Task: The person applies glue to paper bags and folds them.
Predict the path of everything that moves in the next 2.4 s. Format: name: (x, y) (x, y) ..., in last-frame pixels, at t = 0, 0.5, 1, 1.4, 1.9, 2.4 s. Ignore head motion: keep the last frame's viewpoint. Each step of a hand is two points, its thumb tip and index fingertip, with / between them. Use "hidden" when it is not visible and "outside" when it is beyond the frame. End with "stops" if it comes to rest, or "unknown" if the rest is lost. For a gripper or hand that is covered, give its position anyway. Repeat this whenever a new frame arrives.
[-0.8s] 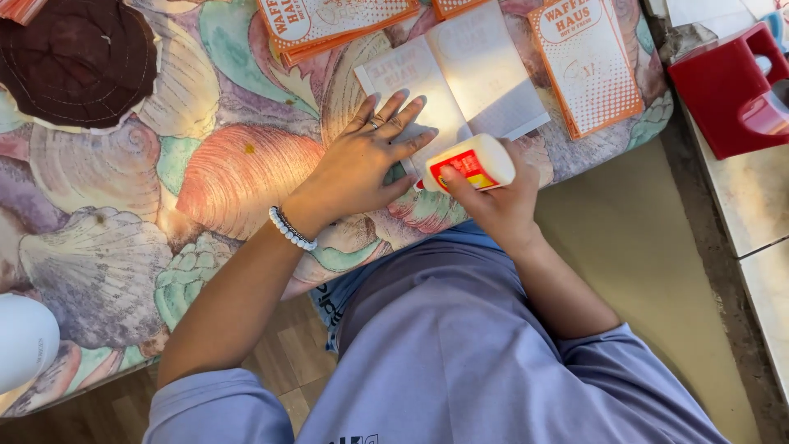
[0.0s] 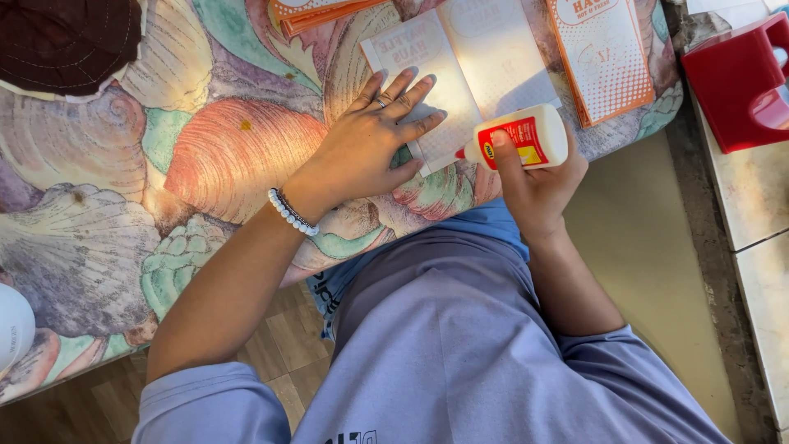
white glue bottle with red label: (519, 139) (526, 137) (541, 132) (546, 130) stops
right hand: (496, 135)/(520, 127) (507, 129)/(537, 109) (526, 122)/(551, 107) (531, 118)/(557, 108) (540, 120)/(565, 104) (540, 119)/(568, 106)

